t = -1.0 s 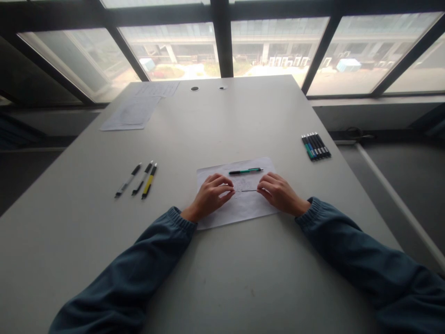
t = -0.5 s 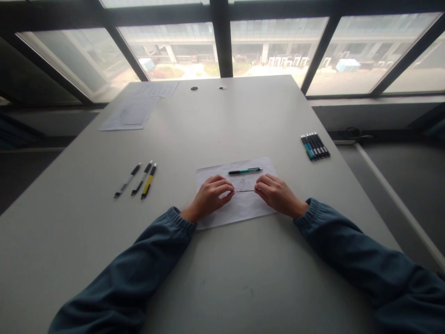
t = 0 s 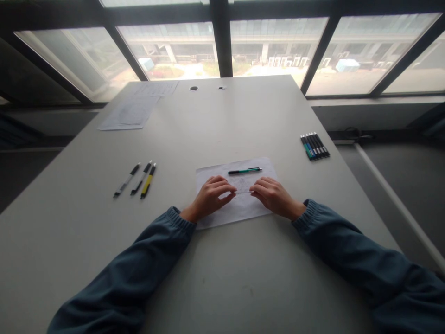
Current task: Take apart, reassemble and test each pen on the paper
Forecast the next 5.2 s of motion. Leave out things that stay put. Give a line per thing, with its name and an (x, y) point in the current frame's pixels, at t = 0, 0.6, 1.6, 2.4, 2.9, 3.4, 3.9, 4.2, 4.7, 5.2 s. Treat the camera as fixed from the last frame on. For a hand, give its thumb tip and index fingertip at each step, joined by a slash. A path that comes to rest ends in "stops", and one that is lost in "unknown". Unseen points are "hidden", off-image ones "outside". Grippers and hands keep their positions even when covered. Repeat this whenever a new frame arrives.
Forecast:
thin ink refill: (243, 192) (242, 192) (251, 183) (248, 183) (246, 187) stops
small metal pen tip: hidden hidden (225, 185) (231, 184) (235, 188) (236, 189) (237, 193) (236, 192) stops
left hand: (234, 194)/(235, 193) (232, 191)/(232, 179) (225, 189)/(225, 183) (234, 186)/(231, 184) (237, 193)/(239, 189) (238, 193)/(239, 189) (240, 196)/(241, 193) (238, 195)/(239, 193) stops
right hand: (251, 194)/(251, 195) (251, 192)/(251, 196) (257, 185)/(255, 189) (259, 184)/(255, 187) (256, 188)/(254, 190) (255, 189)/(253, 192) (251, 192)/(251, 197) (252, 192)/(251, 196) (257, 187)/(251, 180) (248, 173)/(243, 169)

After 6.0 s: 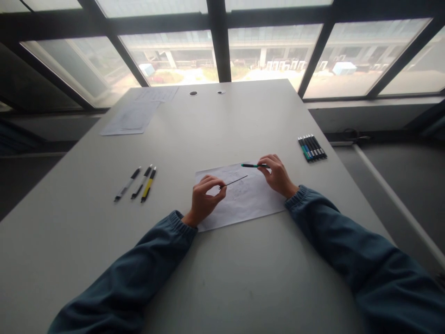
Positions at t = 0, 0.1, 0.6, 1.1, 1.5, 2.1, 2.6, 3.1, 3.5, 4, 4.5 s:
green and black pen: (258, 166) (264, 164) (267, 169) (265, 171) (257, 177) (249, 185) (249, 183) (247, 186) stops
left hand: (226, 187)/(225, 189) (222, 185)/(222, 186) (222, 184)/(221, 185) (225, 185)/(224, 187) (228, 188)/(228, 189) (232, 190)/(232, 190) (232, 189)/(231, 186) (234, 192)/(232, 187) (234, 192)/(233, 188) (233, 192)/(233, 188) (224, 185)/(225, 193)
right hand: (259, 167)/(257, 167) (265, 165)/(263, 166) (268, 170)/(266, 170) (267, 172)/(264, 172) (260, 178)/(258, 178) (252, 185)/(251, 186) (253, 184)/(251, 185) (252, 187)/(249, 187) stops

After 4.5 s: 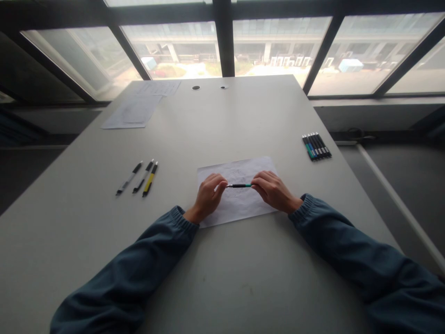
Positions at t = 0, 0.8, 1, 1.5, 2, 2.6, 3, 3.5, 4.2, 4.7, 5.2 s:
green and black pen: (249, 186) (249, 185) (249, 185) (249, 185) (249, 185) (249, 185) (249, 185) (250, 186) (270, 180) (277, 182) (269, 163)
left hand: (227, 182)/(226, 190) (234, 188)/(232, 186) (236, 189)/(234, 182) (232, 184)/(226, 194) (235, 188)/(233, 186) (231, 184)/(227, 194) (235, 187)/(233, 186) (234, 189)/(234, 186) (239, 198)/(241, 198) (231, 187)/(238, 182) (239, 199)/(241, 184)
right hand: (252, 187)/(251, 187) (252, 187)/(252, 187) (252, 187)/(252, 187) (252, 187)/(252, 187) (253, 186)/(252, 187) (252, 187)/(252, 187) (253, 186)/(252, 187) (254, 186)/(252, 189) (283, 154)/(280, 171) (277, 159)/(275, 165) (283, 155)/(266, 162)

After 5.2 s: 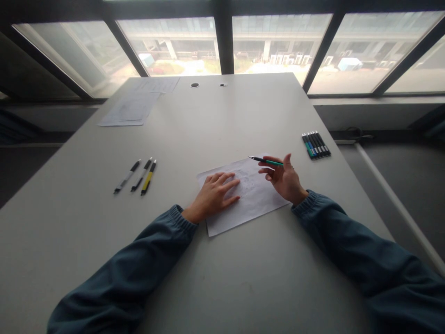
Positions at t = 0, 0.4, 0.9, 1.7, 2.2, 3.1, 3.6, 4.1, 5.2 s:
green and black pen: (268, 161) (272, 179) (270, 179) (265, 182) (254, 185) (245, 175) (241, 174) (241, 177) (302, 149)
left hand: (238, 197)/(240, 182) (241, 201)/(242, 184) (240, 200)/(242, 183) (239, 191)/(237, 177) (237, 190)/(235, 187) (228, 181)/(228, 178) (223, 177)/(223, 173) (222, 177)/(225, 173) (217, 170)/(222, 173)
right hand: (283, 153)/(266, 160) (255, 177)/(258, 180) (257, 177)/(261, 181) (259, 178)/(259, 179) (253, 186)/(251, 185) (266, 167)/(263, 171) (259, 174)/(259, 173) (264, 182)/(261, 183) (310, 162)/(309, 165)

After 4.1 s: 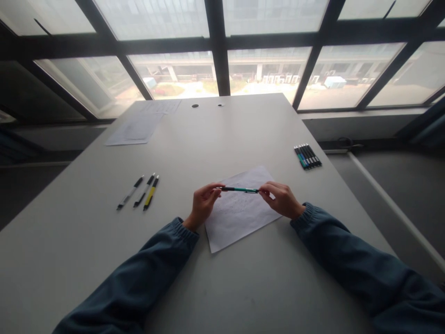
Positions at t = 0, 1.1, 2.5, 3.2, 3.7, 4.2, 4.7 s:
green and black pen: (240, 189) (296, 160) stops
right hand: (261, 193)/(259, 194) (304, 172)/(303, 175) stops

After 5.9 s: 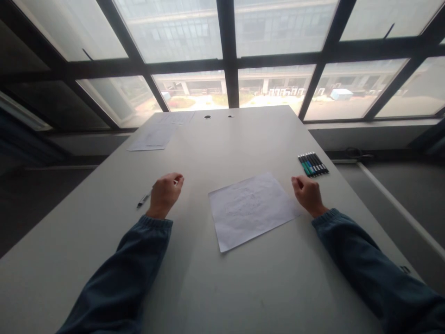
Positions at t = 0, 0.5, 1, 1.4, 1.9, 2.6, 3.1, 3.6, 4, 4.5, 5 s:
yellow and black pen: (178, 188) (185, 186) (191, 183) (235, 183) (244, 188) stops
left hand: (183, 178)/(183, 178) (177, 186)/(173, 187) (194, 175)/(193, 167) (229, 180)/(225, 179) (231, 192)/(230, 188) stops
right hand: (293, 179)/(294, 187) (250, 192)/(256, 202) (253, 197)/(258, 206) (253, 196)/(253, 190) (263, 188)/(264, 187) stops

